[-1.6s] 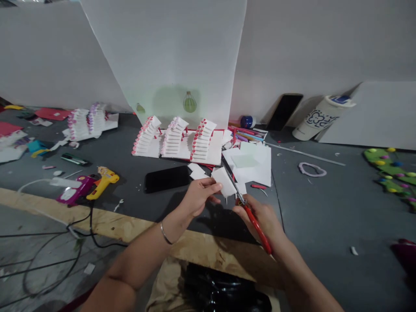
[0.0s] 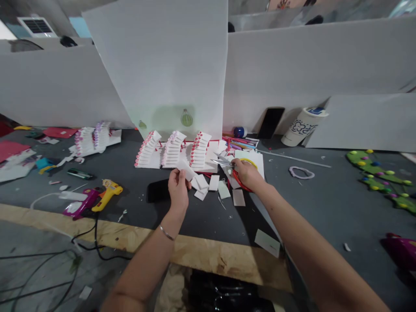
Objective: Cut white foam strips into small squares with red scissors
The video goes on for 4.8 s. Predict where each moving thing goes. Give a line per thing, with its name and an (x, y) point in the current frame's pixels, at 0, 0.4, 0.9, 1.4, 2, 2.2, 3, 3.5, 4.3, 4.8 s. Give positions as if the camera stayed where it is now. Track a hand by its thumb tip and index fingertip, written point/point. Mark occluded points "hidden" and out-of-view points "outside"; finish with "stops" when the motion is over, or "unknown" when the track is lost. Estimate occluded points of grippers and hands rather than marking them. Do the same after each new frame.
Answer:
red-handled scissors: (234, 170) (263, 163) (264, 185) (263, 189) (263, 188) (259, 189) (259, 193) (258, 193) (259, 193) (251, 194)
white foam strip: (226, 161) (241, 166) (238, 187) (236, 188) (233, 184) (229, 180) (233, 180) (231, 184) (232, 184) (227, 179)
white foam template rectangle: (186, 170) (211, 183) (222, 190) (222, 191) (221, 190) (218, 186) stops
left hand: (185, 169)/(183, 174) (210, 181)/(206, 180) (221, 190)/(214, 190) (222, 192)/(215, 187) (221, 194)/(214, 189) (217, 189)/(211, 186) (219, 190)/(213, 188) (218, 192)/(212, 188) (219, 193)/(213, 189) (217, 189)/(210, 189)
right hand: (235, 172)/(231, 166) (254, 164)/(250, 160) (245, 187)/(252, 179) (245, 191)/(252, 182) (242, 192)/(250, 183) (239, 194)/(246, 183) (238, 192)/(248, 184) (239, 193)/(247, 186) (239, 193)/(247, 186) (232, 196)/(243, 185)

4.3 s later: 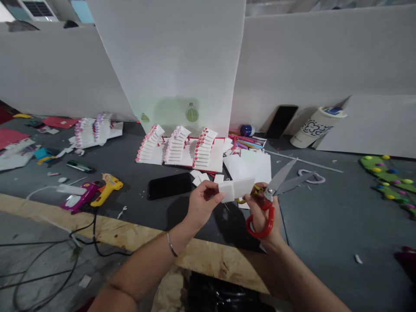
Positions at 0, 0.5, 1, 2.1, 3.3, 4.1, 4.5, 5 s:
red-handled scissors: (268, 197) (259, 197) (260, 193) (256, 191) (257, 191) (260, 193) (261, 194) (258, 197)
white foam strip: (242, 187) (237, 182) (238, 184) (235, 187) (236, 186) (238, 184) (241, 181) (215, 167)
white foam template rectangle: (226, 192) (224, 188) (232, 192) (233, 195) (233, 193) (232, 194) (230, 190) (208, 175)
left hand: (225, 195)/(218, 190) (223, 190)/(215, 189) (231, 201)/(221, 183) (232, 208)/(229, 185) (229, 201)/(227, 181) (224, 190)/(222, 193) (236, 197)/(232, 195) (210, 179)/(205, 184)
right hand: (246, 195)/(255, 188) (238, 198)/(250, 187) (241, 195)/(248, 181) (240, 195)/(242, 180) (241, 194)/(240, 180) (241, 196)/(247, 181) (241, 194)/(250, 185) (256, 199)/(244, 195)

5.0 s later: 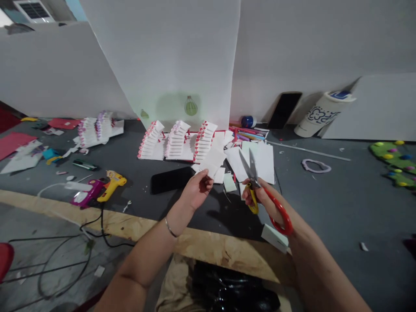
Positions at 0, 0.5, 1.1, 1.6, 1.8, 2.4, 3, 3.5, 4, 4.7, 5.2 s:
red-handled scissors: (257, 187) (249, 200) (246, 200) (245, 201) (244, 201) (246, 201) (248, 202) (248, 203) (248, 203) (247, 201) (258, 187)
white foam strip: (214, 159) (221, 161) (225, 164) (223, 163) (223, 163) (226, 165) (233, 168) (234, 170) (234, 169) (241, 154) (241, 154)
white foam template rectangle: (208, 168) (214, 171) (216, 173) (214, 172) (213, 172) (216, 174) (221, 178) (222, 179) (222, 179) (222, 179) (230, 186)
left hand: (209, 171)/(205, 177) (216, 176)/(213, 178) (218, 177)/(215, 180) (217, 176)/(214, 180) (216, 176)/(213, 181) (219, 178)/(215, 182) (223, 182)/(220, 186) (224, 184)/(221, 187) (224, 183)/(220, 187) (225, 185)/(222, 188) (233, 191)/(231, 192)
right hand: (255, 189)/(244, 186) (241, 208)/(240, 201) (235, 207)/(236, 198) (232, 206)/(236, 200) (231, 206)/(236, 200) (237, 208)/(236, 201) (240, 210)/(236, 202) (234, 209)/(238, 200) (234, 208)/(238, 201) (233, 205)/(239, 201) (241, 195)/(246, 184)

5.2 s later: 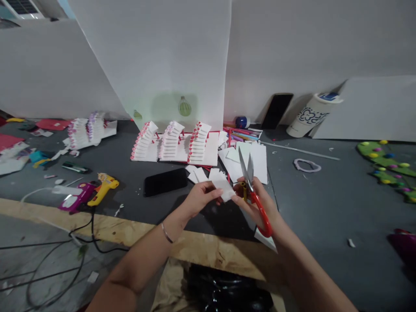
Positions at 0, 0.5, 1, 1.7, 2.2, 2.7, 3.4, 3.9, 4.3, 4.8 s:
red-handled scissors: (250, 188) (248, 190) (260, 182) (271, 179) (274, 178) (274, 178) (274, 178) (277, 177) (279, 176) (281, 174)
white foam template rectangle: (224, 188) (224, 192) (236, 181) (247, 175) (249, 174) (249, 173) (249, 173) (252, 172) (253, 171) (256, 171)
small white foam square: hidden hidden (214, 183) (200, 175) (206, 191) (218, 210) stops
small white foam square: hidden hidden hidden (199, 187) (192, 200) (205, 206) stops
left hand: (226, 193)/(224, 193) (224, 191)/(226, 181) (216, 181)/(214, 179) (193, 174)/(191, 171) (207, 189)/(203, 190) (200, 188)/(207, 182) (207, 191)/(203, 178) (189, 179)/(199, 172) (203, 178)/(210, 171) (215, 187)/(223, 180)
right hand: (233, 197)/(239, 185) (233, 197)/(235, 187) (241, 187)/(247, 179) (252, 181)/(258, 174) (255, 180)/(260, 172) (255, 179)/(260, 172) (255, 179)/(260, 172) (257, 178)/(263, 170) (259, 177)/(265, 170) (261, 176)/(268, 168)

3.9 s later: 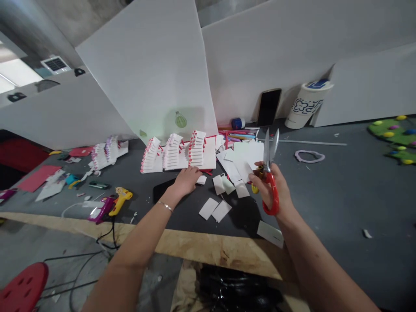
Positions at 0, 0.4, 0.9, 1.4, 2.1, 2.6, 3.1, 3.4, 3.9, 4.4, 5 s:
red-handled scissors: (268, 172) (269, 171) (271, 170) (280, 166) (290, 166) (297, 166) (296, 162) (291, 164) (262, 173) (259, 174) (267, 171)
white foam strip: (232, 156) (232, 156) (232, 156) (232, 156) (232, 156) (232, 156) (232, 156) (232, 148) (227, 157) (238, 168) (242, 176)
white foam template rectangle: (244, 171) (245, 170) (247, 169) (255, 165) (266, 160) (273, 159) (271, 160) (267, 161) (241, 167) (240, 171) (242, 178)
small white foam square: (228, 185) (228, 185) (228, 185) (233, 194) hidden hidden hidden hidden hidden hidden hidden
left hand: (192, 184)/(201, 176) (203, 182)/(210, 174) (216, 188)/(223, 181) (228, 194)/(241, 185) (220, 214)/(215, 197) (211, 180)/(209, 167) (229, 160)/(234, 154) (232, 156)/(234, 152) (240, 168)/(239, 166) (239, 173)/(240, 173) (242, 177)/(240, 170)
right hand: (249, 175)/(255, 168) (250, 175)/(257, 167) (252, 173)/(259, 165) (260, 168)/(268, 162) (268, 164)/(276, 159) (273, 163)/(281, 158) (274, 162)/(282, 157) (270, 162)/(277, 158) (245, 174)/(252, 167) (241, 176)/(249, 169) (250, 172)/(256, 166)

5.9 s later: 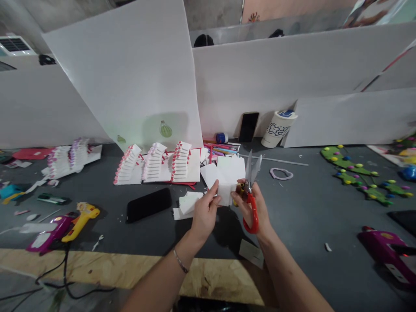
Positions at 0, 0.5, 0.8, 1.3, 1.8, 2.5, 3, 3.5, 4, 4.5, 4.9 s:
red-handled scissors: (249, 193) (247, 195) (248, 195) (246, 193) (249, 191) (245, 192) (232, 199) (233, 199) (260, 195) (257, 194) (228, 204)
white foam strip: (225, 194) (225, 193) (227, 192) (225, 190) (227, 193) (223, 191) (202, 176) (205, 178) (226, 192) (223, 190) (200, 176)
white foam template rectangle: (225, 196) (224, 194) (226, 193) (224, 192) (227, 195) (223, 193) (200, 179) (204, 180) (224, 193) (222, 192) (198, 179)
left hand: (220, 198)/(217, 183) (220, 199)/(217, 184) (221, 197)/(222, 189) (222, 195)/(222, 190) (225, 199)/(226, 195) (224, 197)/(221, 196) (204, 185)/(199, 185) (205, 187)/(203, 185) (222, 200)/(222, 195) (220, 196)/(217, 193) (202, 184)/(197, 184)
right hand: (232, 193)/(239, 186) (228, 196)/(237, 186) (231, 196)/(239, 186) (229, 195)/(236, 187) (233, 197)/(234, 185) (230, 196)/(235, 187) (222, 206)/(223, 197) (222, 205)/(225, 196) (237, 196)/(249, 186) (240, 192)/(246, 184) (218, 211)/(223, 203)

